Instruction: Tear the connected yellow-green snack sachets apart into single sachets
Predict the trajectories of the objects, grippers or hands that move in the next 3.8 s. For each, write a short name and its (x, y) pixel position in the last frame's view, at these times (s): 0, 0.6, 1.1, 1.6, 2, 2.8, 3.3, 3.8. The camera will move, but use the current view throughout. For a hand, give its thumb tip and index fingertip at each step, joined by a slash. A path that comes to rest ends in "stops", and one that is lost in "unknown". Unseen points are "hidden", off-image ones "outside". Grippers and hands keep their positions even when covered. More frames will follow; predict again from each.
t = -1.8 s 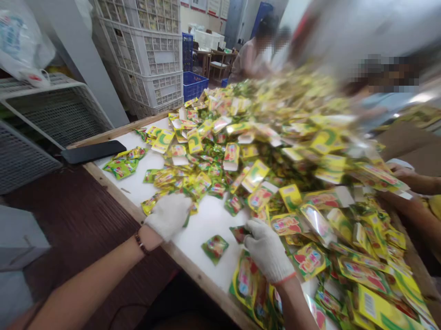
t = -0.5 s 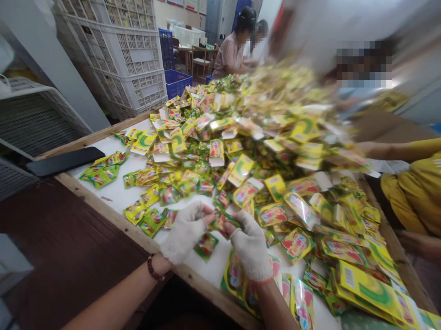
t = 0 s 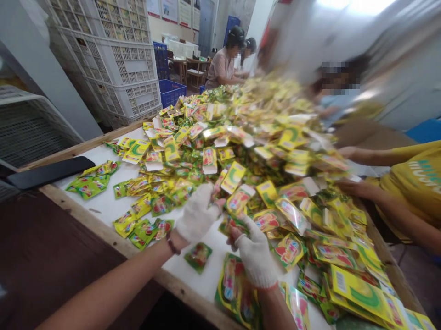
small bunch of green snack sachets: (234, 228) (238, 226) (232, 233) (230, 240) (230, 235) hidden hidden hidden
yellow-green snack box: (218, 186) (209, 211) (208, 229) (209, 235) (215, 232) (211, 241) (205, 266) (202, 267)
left hand: (222, 200)/(220, 195) (198, 221)/(204, 207) (195, 235)/(208, 218) (193, 239)/(209, 224) (197, 236)/(212, 221) (211, 237)/(214, 229) (202, 251)/(200, 252) (202, 243)/(203, 250)
right hand: (230, 226)/(230, 216) (237, 221)/(240, 216) (230, 228)/(228, 224) (229, 235)/(224, 232) (229, 233)/(228, 233) (220, 235)/(228, 236) (218, 252)/(221, 263) (215, 248)/(212, 260)

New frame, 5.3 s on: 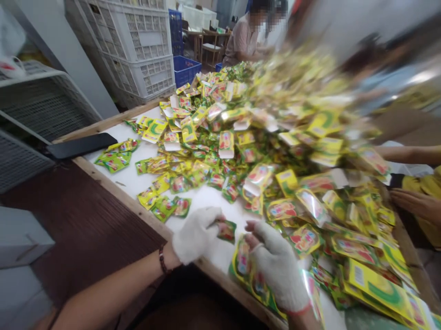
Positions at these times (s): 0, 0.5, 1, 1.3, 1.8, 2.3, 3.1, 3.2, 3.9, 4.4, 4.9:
green snack sachet: (225, 230) (214, 234) (213, 228) (224, 221) (231, 220) (260, 208) (263, 210) (265, 210) (243, 215) hidden hidden
yellow snack sachet: hidden (159, 184) (186, 204) (220, 215) (232, 212) (268, 198) (268, 202) (268, 202) hidden hidden hidden
yellow-green snack box: (258, 178) (258, 178) (258, 178) (258, 178) (258, 178) (256, 175) (244, 190) (235, 203) (235, 217) (234, 211) (222, 225)
left hand: (224, 223)/(224, 227) (163, 181)/(163, 179) (189, 201)/(193, 198) (218, 200)/(220, 202) (235, 217)/(233, 209) (255, 177)/(266, 177) (233, 192)/(243, 179) (233, 206)/(239, 192) (227, 218)/(231, 211) (226, 213)/(232, 203) (224, 215)/(222, 204)
right hand: (248, 234)/(245, 226) (213, 226)/(218, 237) (217, 222)/(214, 211) (227, 214)/(227, 220) (232, 216)/(232, 205) (272, 205)/(263, 200) (276, 203)/(268, 199) (276, 203)/(270, 200) (250, 213)/(246, 211) (253, 213)/(243, 208) (243, 217)/(237, 210)

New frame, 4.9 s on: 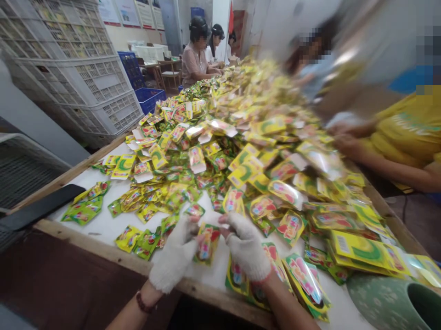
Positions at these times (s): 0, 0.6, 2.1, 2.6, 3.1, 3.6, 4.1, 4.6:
yellow-green snack box: (207, 244) (209, 263) stops
small bunch of yellow-green snack sachets: hidden hidden hidden (193, 214) (187, 246) (225, 226) (257, 211) (233, 230)
yellow snack sachet: (127, 238) (127, 238) (127, 238) (132, 239) (178, 247) hidden hidden hidden
yellow-green snack box: (234, 202) (234, 202) (234, 202) (234, 202) (234, 202) (234, 202) (229, 202) (215, 238)
left hand: (205, 233)/(202, 222) (206, 243)/(206, 232) (193, 241)/(196, 238) (124, 242)/(131, 234) (175, 237)/(179, 242) (213, 214)/(215, 224) (231, 212)/(228, 195) (206, 247)/(220, 223)
right hand: (224, 228)/(217, 223) (218, 240)/(212, 235) (221, 247)/(218, 252) (192, 216)/(194, 211) (193, 240)/(193, 246) (229, 227)/(226, 224) (258, 205)/(259, 205) (229, 227)/(226, 227)

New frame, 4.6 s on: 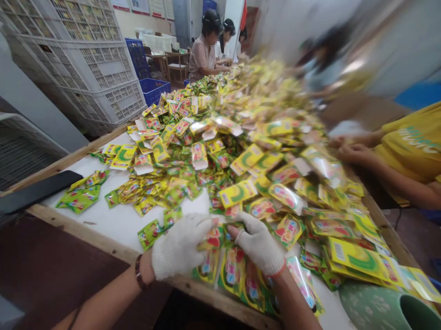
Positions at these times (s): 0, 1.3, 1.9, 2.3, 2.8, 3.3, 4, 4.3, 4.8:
yellow-green snack box: (213, 236) (210, 257) (212, 266) (212, 267) (214, 262) (209, 259) stops
small bunch of yellow-green snack sachets: hidden hidden hidden hidden hidden hidden hidden (191, 243) (212, 221)
yellow snack sachet: hidden hidden hidden hidden hidden (150, 233) (145, 206) (183, 238) (205, 220)
left hand: (203, 244)/(219, 221) (205, 244)/(202, 224) (210, 247)/(211, 246) (209, 242)/(210, 248) (202, 253)/(211, 253) (146, 232)/(147, 229) (146, 210)/(144, 206) (186, 226)/(190, 230) (208, 219)/(205, 215)
right hand: (228, 226)/(225, 226) (221, 240)/(222, 228) (224, 249)/(222, 232) (219, 244)/(217, 252) (224, 260)/(210, 248) (194, 224)/(187, 226) unknown

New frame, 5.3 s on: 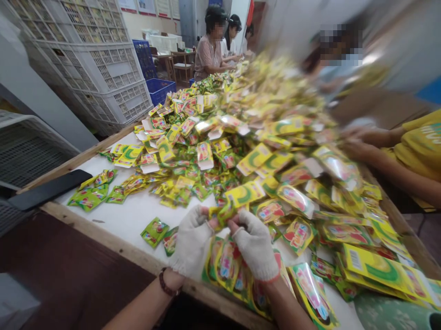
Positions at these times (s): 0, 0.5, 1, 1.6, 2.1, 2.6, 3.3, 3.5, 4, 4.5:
small bunch of yellow-green snack sachets: (224, 214) (227, 218) (241, 217) (263, 209) (243, 212) (238, 226) hidden hidden hidden hidden
yellow-green snack box: (245, 194) (245, 194) (245, 194) (221, 201) (213, 215) (222, 227) (223, 228) (218, 220) (214, 229) (201, 242)
left hand: (221, 217)/(212, 213) (223, 215)/(223, 213) (237, 211)/(239, 207) (214, 205)/(219, 200) (213, 221)/(217, 202) (215, 233)/(226, 217) (218, 230)/(226, 213) (214, 225)/(218, 204) (216, 224)/(217, 209) (196, 233)/(196, 217)
right hand: (231, 219)/(236, 231) (237, 217)/(244, 217) (244, 214)/(241, 207) (271, 202)/(271, 199) (246, 209)/(246, 204) (234, 222)/(230, 222) (224, 230)/(223, 237) (227, 221)/(228, 210) (227, 224)/(227, 211) (212, 238)/(211, 221)

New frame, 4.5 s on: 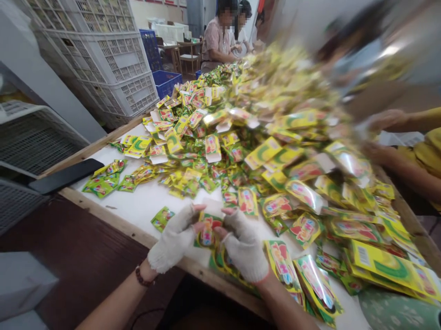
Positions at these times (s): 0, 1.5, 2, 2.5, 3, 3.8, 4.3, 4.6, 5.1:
yellow-green snack box: (209, 230) (195, 243) (195, 245) (197, 243) (203, 243) stops
small bunch of green snack sachets: hidden hidden hidden hidden (227, 197) (227, 209) (226, 215) (248, 202) (272, 195)
yellow-green snack sachet: hidden hidden hidden hidden (190, 186) (185, 174) (218, 211) hidden hidden
left hand: (205, 221)/(204, 207) (195, 223)/(197, 225) (194, 226)/(196, 233) (188, 231)/(199, 227) (190, 185)/(193, 185) (185, 172)/(185, 175) (219, 214)/(210, 213) (231, 199)/(232, 196) (235, 205)/(243, 190)
right hand: (219, 227)/(219, 210) (209, 237)/(195, 227) (205, 236)/(194, 231) (212, 238)/(202, 225) (231, 204)/(227, 195) (226, 210)/(221, 198) (226, 216)/(226, 211) (254, 199)/(248, 195) (276, 190)/(272, 186)

